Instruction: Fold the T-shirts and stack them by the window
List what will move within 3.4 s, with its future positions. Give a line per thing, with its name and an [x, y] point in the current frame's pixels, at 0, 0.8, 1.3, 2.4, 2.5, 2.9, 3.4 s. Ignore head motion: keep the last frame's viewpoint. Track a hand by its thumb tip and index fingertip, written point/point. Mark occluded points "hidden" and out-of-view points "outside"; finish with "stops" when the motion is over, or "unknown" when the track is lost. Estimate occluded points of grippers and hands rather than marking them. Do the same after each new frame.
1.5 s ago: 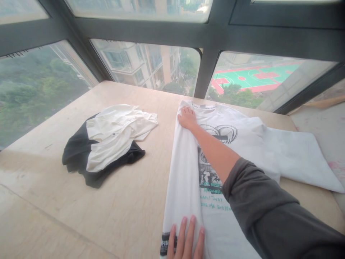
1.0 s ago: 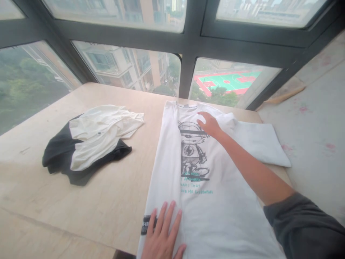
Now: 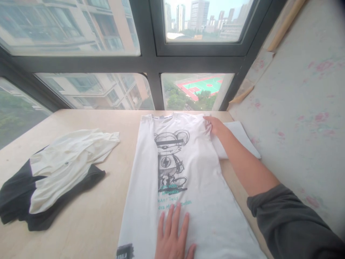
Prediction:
white T-shirt with cartoon print: [178, 180] [177, 179] hidden [177, 180] [177, 179] [176, 178] [186, 170]
left hand: [191, 237]/[189, 214] [237, 252]/[231, 222] [238, 250]/[230, 221] [228, 233]/[229, 221] [227, 232]/[229, 221] [230, 218]/[226, 205] [199, 116]/[195, 118]
right hand: [203, 117]/[204, 118] [210, 122]/[212, 123] unknown

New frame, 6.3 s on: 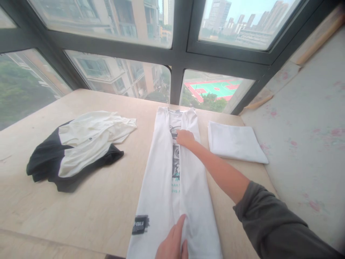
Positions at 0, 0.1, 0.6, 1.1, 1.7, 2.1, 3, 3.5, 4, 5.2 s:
white T-shirt with cartoon print: [177, 176] [177, 177] [176, 179] [177, 179] [179, 183] [182, 183] [182, 183] [184, 188] [196, 212] [182, 166]
right hand: [177, 137]/[177, 135] [179, 135]/[178, 134] [168, 137]/[169, 133] [174, 138]/[174, 133] [189, 221]/[184, 201] [201, 242]/[193, 218] outside outside outside [198, 177]/[194, 165]

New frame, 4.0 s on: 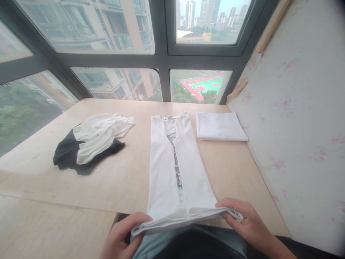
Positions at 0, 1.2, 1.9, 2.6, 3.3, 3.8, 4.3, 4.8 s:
white T-shirt with cartoon print: [178, 174] [174, 151] [174, 174] [164, 174] stops
left hand: [142, 229]/[148, 224] [165, 161]/[165, 151] [169, 201]/[168, 183] [176, 179]/[178, 168] [199, 169]/[194, 154] [200, 168]/[193, 154] [199, 169]/[194, 155] [194, 170]/[191, 159]
right hand: [223, 212]/[216, 209] [185, 156]/[182, 148] [191, 188]/[187, 176] [188, 127]/[184, 127] [183, 127]/[182, 127] [178, 124]/[178, 126] [170, 130]/[169, 131] [164, 133]/[161, 132]

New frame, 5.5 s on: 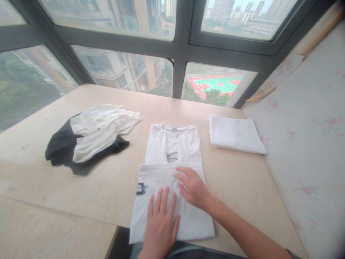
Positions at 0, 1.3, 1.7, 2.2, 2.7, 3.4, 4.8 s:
white T-shirt with cartoon print: [172, 178] [172, 178] [175, 178] [176, 179] [183, 192] [179, 171] [181, 191]
left hand: [175, 214]/[177, 195] [165, 229]/[166, 210] [140, 241]/[153, 231] [143, 233]/[146, 224] [139, 198]/[133, 185] [173, 180]/[173, 166] [159, 199]/[159, 193]
right hand: [181, 185]/[171, 177] [207, 170]/[205, 162] [205, 236]/[199, 220] [221, 223]/[208, 216] [235, 173]/[230, 163] [190, 169]/[185, 159] [213, 192]/[211, 187]

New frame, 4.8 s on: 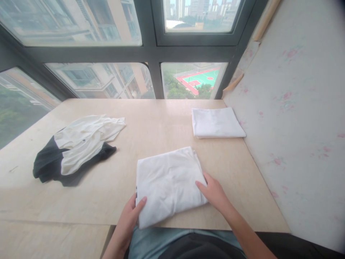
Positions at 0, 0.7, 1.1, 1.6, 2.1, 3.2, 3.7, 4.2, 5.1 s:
white T-shirt with cartoon print: [170, 186] [208, 129] [221, 116] [219, 119] stops
cream T-shirt: [86, 140] [86, 140] [86, 140] [86, 140] [86, 140] [86, 140] [88, 138] [96, 144] [163, 165]
left hand: [145, 195]/[148, 191] [179, 133]/[175, 121] [195, 127]/[193, 126] [183, 153]/[187, 153] [169, 154]/[167, 146] [153, 155]/[149, 145] [96, 155]/[90, 151] [100, 163]/[94, 159] [160, 161]/[160, 151]
right hand: [199, 181]/[198, 177] [235, 124]/[232, 115] [244, 131]/[246, 122] [210, 157]/[209, 148] [198, 153]/[196, 145] [181, 163]/[179, 154] unknown

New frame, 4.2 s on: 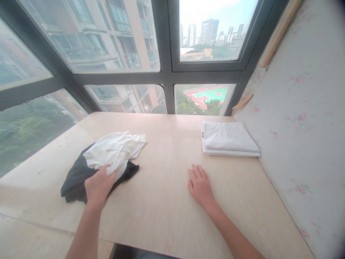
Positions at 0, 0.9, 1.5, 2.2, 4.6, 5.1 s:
cream T-shirt: [113, 153] [172, 179] [186, 198] [182, 200] [174, 156] [177, 168]
left hand: [114, 172]/[110, 167] [170, 175]/[170, 165] [179, 202]/[180, 197] [190, 174]/[198, 173] [120, 88]/[115, 90] [154, 168]/[154, 169]
right hand: [191, 179]/[189, 171] [204, 194]/[204, 184] [218, 178]/[215, 176] [235, 215]/[216, 202] [207, 77]/[202, 77] [203, 148]/[198, 149]

